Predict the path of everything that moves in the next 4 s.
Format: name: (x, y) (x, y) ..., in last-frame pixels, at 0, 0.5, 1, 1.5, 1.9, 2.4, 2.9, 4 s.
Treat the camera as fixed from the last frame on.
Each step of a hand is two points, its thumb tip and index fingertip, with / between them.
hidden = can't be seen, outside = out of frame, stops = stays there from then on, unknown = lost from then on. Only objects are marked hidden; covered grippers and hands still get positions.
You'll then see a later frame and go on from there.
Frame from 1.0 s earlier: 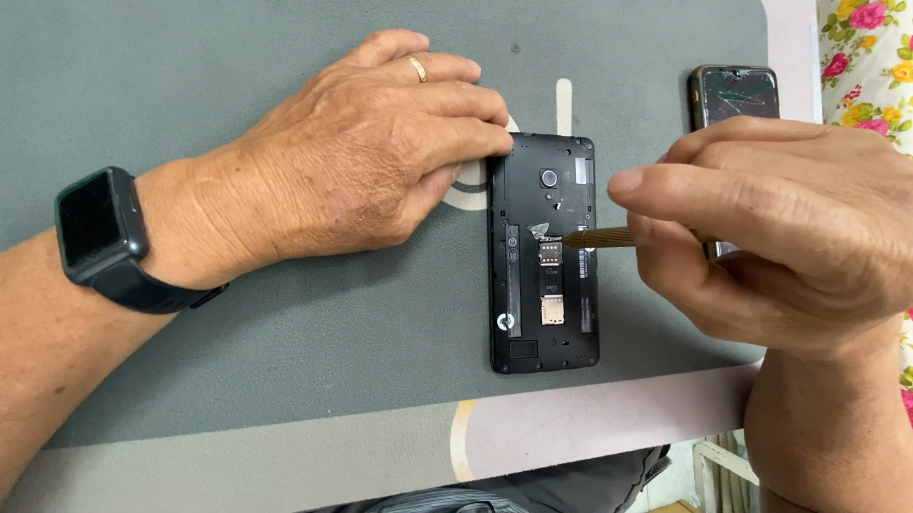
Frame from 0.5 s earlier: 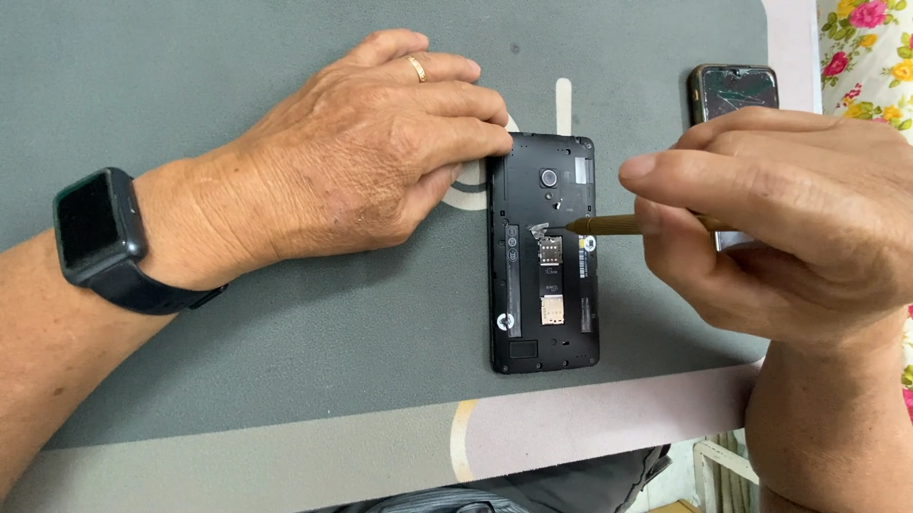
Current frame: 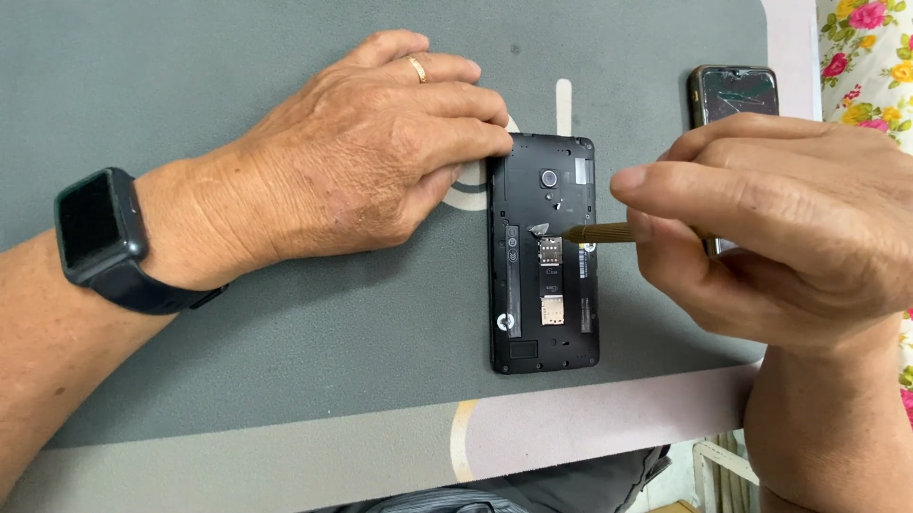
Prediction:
thin gold-handled pick tool: (622, 232) (626, 233) (618, 233) (622, 240) (650, 145) (701, 104) (676, 81) (667, 75)
left hand: (453, 162)/(504, 149) (451, 164)/(501, 151) (465, 154)/(501, 151) (526, 263)/(536, 210) (531, 218)/(530, 200) (518, 224)/(542, 173) (523, 226)/(539, 172) (529, 234)/(541, 157)
right hand: (655, 181)/(632, 175) (660, 182)/(640, 174) (668, 178)/(625, 187) (666, 183)/(611, 192) (704, 66)/(670, 66) (693, 70)/(667, 12) (683, 89)/(650, 1) (663, 85)/(675, 61)

